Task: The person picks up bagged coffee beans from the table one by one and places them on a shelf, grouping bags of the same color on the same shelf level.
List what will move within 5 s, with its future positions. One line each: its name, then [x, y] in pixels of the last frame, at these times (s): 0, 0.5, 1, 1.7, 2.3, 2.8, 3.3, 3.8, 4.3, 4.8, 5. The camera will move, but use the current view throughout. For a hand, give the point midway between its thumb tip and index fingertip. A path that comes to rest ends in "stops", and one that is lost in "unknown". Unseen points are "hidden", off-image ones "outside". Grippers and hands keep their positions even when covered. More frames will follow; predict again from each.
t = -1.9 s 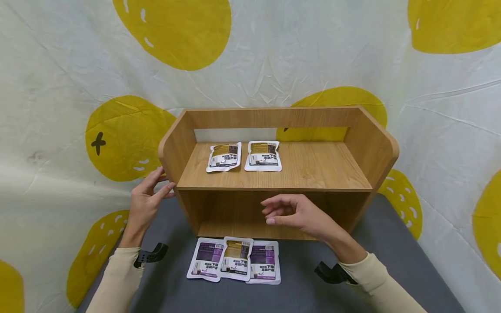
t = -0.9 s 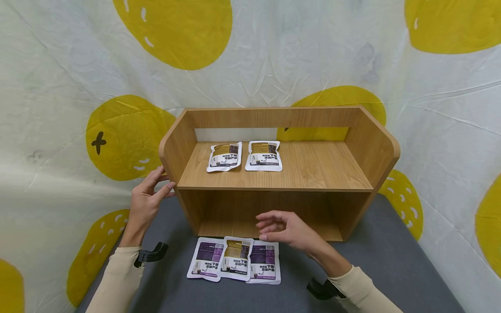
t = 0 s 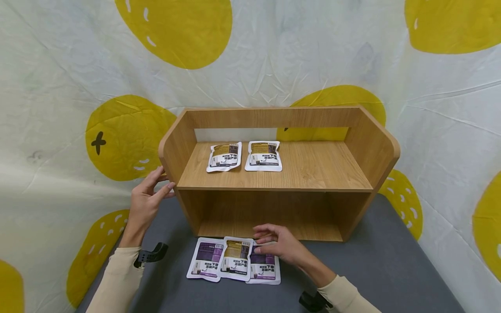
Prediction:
white coffee bag with yellow label: [236, 258] [236, 258] [236, 258] [234, 262] [233, 263] [231, 266] [233, 266] [235, 260] [240, 260] [249, 254] [250, 254]
right hand: [259, 242] [254, 248] [252, 249] [247, 253] [242, 256] [236, 256] [235, 256] [239, 254] [244, 254] [253, 250] [255, 249]

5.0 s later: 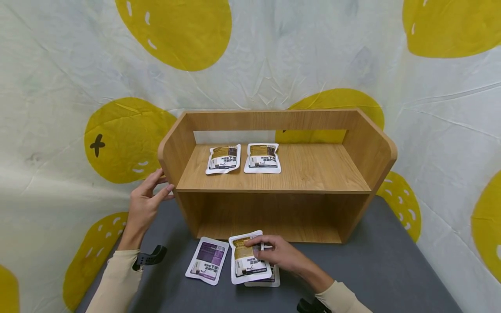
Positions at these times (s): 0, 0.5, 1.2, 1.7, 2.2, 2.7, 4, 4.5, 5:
white coffee bag with yellow label: [250, 256] [251, 252] [255, 238] [258, 232] [264, 220] [282, 197] [303, 163] [305, 158] [304, 156]
right hand: [254, 251] [256, 249] [262, 234] [267, 229] [276, 218] [294, 194] [316, 159] [317, 153] [315, 152]

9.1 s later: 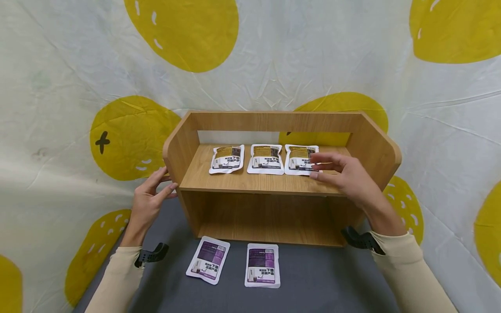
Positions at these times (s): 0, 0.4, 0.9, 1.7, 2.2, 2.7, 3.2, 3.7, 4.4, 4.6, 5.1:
right hand: [316, 167] [308, 177] [299, 190] [278, 218] [266, 232] [264, 243] [267, 248] [272, 249] [271, 257] [270, 261] [266, 263]

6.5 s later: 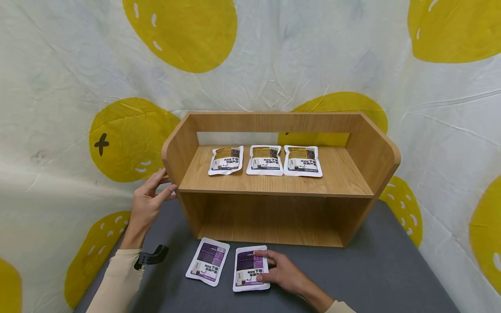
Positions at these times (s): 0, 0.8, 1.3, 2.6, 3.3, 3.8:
white coffee bag with purple label: [251, 268] [245, 257] [243, 254] [233, 238] [229, 234] [226, 227]
right hand: [260, 268] [260, 257] [257, 257] [247, 247] [245, 243] [241, 241]

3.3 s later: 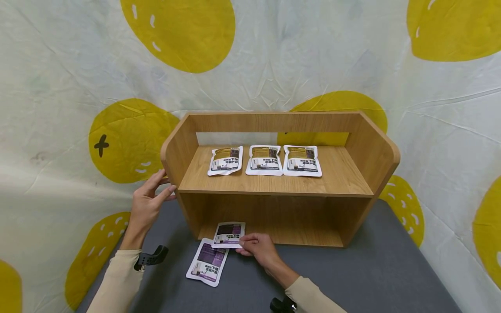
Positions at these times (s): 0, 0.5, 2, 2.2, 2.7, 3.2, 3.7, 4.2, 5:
white coffee bag with purple label: [229, 235] [226, 227] [222, 222] stops
right hand: [245, 243] [241, 241] [235, 238] [235, 236] [239, 234] [234, 245] [229, 252] [220, 258] [216, 257]

